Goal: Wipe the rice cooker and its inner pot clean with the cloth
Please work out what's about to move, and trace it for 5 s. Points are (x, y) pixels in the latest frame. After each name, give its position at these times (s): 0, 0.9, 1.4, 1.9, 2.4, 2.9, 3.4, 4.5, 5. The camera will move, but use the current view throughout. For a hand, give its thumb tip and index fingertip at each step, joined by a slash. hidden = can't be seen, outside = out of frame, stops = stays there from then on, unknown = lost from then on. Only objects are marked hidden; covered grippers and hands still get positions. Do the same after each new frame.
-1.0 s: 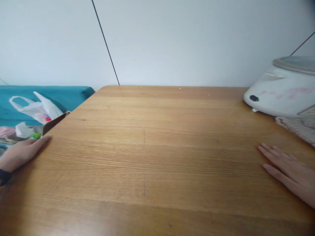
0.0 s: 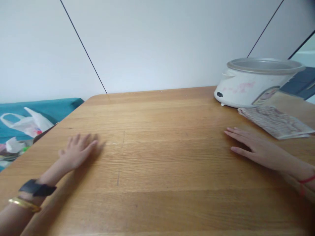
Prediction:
white rice cooker body: (253, 86) (253, 86) (253, 86) (253, 86) (253, 86) (253, 86) (228, 88) (135, 113) (131, 115)
silver metal inner pot: (265, 66) (265, 66) (265, 66) (265, 66) (265, 66) (265, 66) (240, 64) (128, 88) (122, 91)
left hand: (99, 141)/(97, 134) (114, 146)/(112, 137) (113, 146)/(112, 137) (116, 147)/(113, 139) (122, 145)/(115, 142) (124, 146)/(113, 141) (123, 145)/(112, 141) (105, 124)/(106, 116) (107, 123)/(108, 116)
right hand: (228, 150)/(223, 134) (235, 156)/(229, 135) unknown

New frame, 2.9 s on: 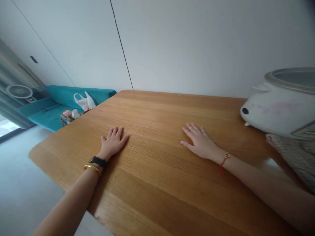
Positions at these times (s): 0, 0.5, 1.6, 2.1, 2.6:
white rice cooker body: (283, 109) (251, 106) (142, 110) (140, 111) hidden
silver metal inner pot: (294, 78) (269, 79) (139, 90) (136, 90) (142, 91)
left hand: (128, 134)/(123, 128) (128, 133)/(123, 128) (118, 113)/(122, 108) (119, 113)/(124, 108) unknown
right hand: (183, 140)/(184, 126) (256, 104)/(280, 82) (159, 98)/(167, 84) (157, 108)/(162, 103) (169, 122)/(176, 113)

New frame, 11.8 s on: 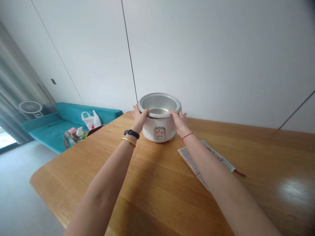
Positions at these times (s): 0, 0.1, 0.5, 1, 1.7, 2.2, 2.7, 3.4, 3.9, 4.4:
silver metal inner pot: (159, 106) (161, 97) (147, 115) (152, 143) (166, 150) (163, 154) (167, 149) (166, 152) (163, 152) (163, 148)
checkered patterned cloth: (204, 163) (204, 163) (204, 163) (207, 164) (166, 181) (166, 174) (157, 176) (182, 132) (175, 132) (145, 151)
left hand: (149, 110)/(140, 102) (148, 106)/(137, 95) (124, 127)/(120, 113) (133, 156)/(130, 149) (149, 163)/(147, 158) (144, 162)/(143, 152) (152, 160)/(148, 154) (149, 165)/(146, 153) (147, 165)/(144, 153) (142, 157)/(141, 150)

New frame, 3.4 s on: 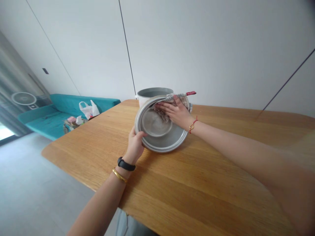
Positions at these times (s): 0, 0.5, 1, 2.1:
silver metal inner pot: (161, 125) (158, 123) (158, 119) (158, 123)
checkered patterned cloth: (175, 105) (169, 107) (143, 124) (182, 114)
left hand: (147, 135)/(144, 127) (145, 134)/(142, 125) (140, 124)/(139, 123) (142, 123)/(138, 119)
right hand: (169, 114)/(154, 108) (170, 117)/(163, 104) (135, 126)/(129, 121) (181, 113)/(180, 104)

